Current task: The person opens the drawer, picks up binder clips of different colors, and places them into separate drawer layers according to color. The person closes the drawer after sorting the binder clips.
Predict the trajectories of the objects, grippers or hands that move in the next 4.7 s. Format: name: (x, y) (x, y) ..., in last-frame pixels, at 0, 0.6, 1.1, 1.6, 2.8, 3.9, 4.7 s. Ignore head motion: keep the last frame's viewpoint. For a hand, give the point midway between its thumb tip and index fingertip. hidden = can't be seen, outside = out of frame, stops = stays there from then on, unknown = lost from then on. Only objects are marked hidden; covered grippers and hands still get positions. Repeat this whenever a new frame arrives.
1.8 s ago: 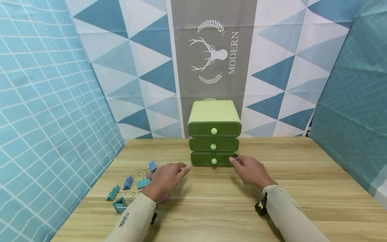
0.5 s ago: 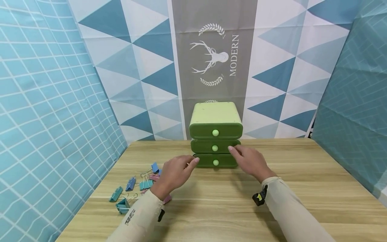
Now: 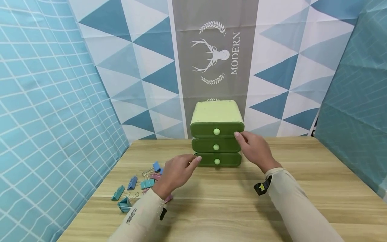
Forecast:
green drawer with round knob: (217, 130) (217, 130) (217, 130) (217, 130) (217, 131) (218, 137) (218, 146)
left hand: (197, 161) (199, 159) (202, 155) (206, 149) (218, 133) (218, 140) (218, 152)
right hand: (234, 138) (238, 120) (237, 117) (233, 117) (233, 117) (238, 117) (237, 121)

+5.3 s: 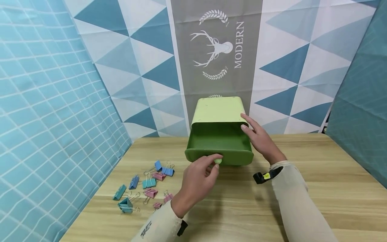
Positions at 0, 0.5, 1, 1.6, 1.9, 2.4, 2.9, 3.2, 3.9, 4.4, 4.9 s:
left hand: (218, 162) (218, 164) (213, 172) (203, 178) (192, 174) (176, 166) (172, 162) (168, 160) (167, 162) (168, 163) (168, 165)

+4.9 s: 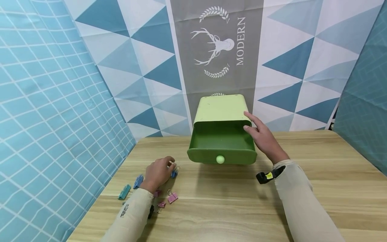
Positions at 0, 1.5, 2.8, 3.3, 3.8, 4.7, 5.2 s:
blue binder clip: (174, 173) (174, 159) (180, 144) (188, 140) (195, 139) (209, 143) (214, 144)
left hand: (171, 164) (164, 153) (165, 139) (172, 134) (180, 133) (196, 135) (205, 140)

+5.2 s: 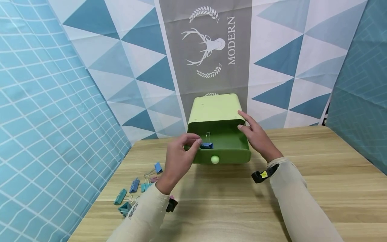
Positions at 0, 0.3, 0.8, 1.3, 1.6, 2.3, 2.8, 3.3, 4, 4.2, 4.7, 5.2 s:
blue binder clip: (207, 145) (212, 146) (220, 147) stops
left hand: (198, 141) (203, 143) (213, 144) (211, 145) (209, 144) (189, 144) (177, 146) (168, 155) (154, 160) (152, 163) (153, 170) (155, 169)

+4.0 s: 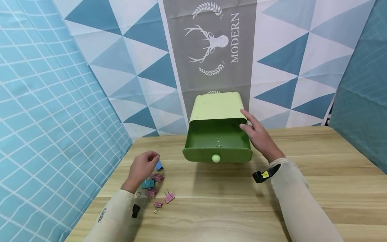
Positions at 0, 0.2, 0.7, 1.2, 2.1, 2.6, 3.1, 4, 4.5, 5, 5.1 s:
blue binder clip: (159, 166) (159, 166) (159, 166) (160, 165) (159, 165) (159, 159) (159, 149) (166, 132) (171, 127) (180, 126) (181, 125)
left hand: (155, 158) (153, 161) (154, 168) (156, 166) (154, 169) (154, 159) (155, 149) (161, 132) (165, 129) (173, 129) (174, 128)

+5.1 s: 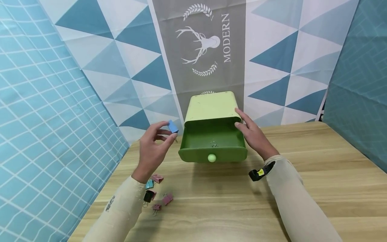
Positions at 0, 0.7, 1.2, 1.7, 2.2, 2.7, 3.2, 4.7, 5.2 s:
blue binder clip: (173, 127) (184, 128) (197, 129) (211, 132) (216, 135) (220, 142) stops
left hand: (168, 130) (182, 129) (199, 131) (210, 135) (220, 137) (218, 132) (203, 128) (164, 137) (151, 148)

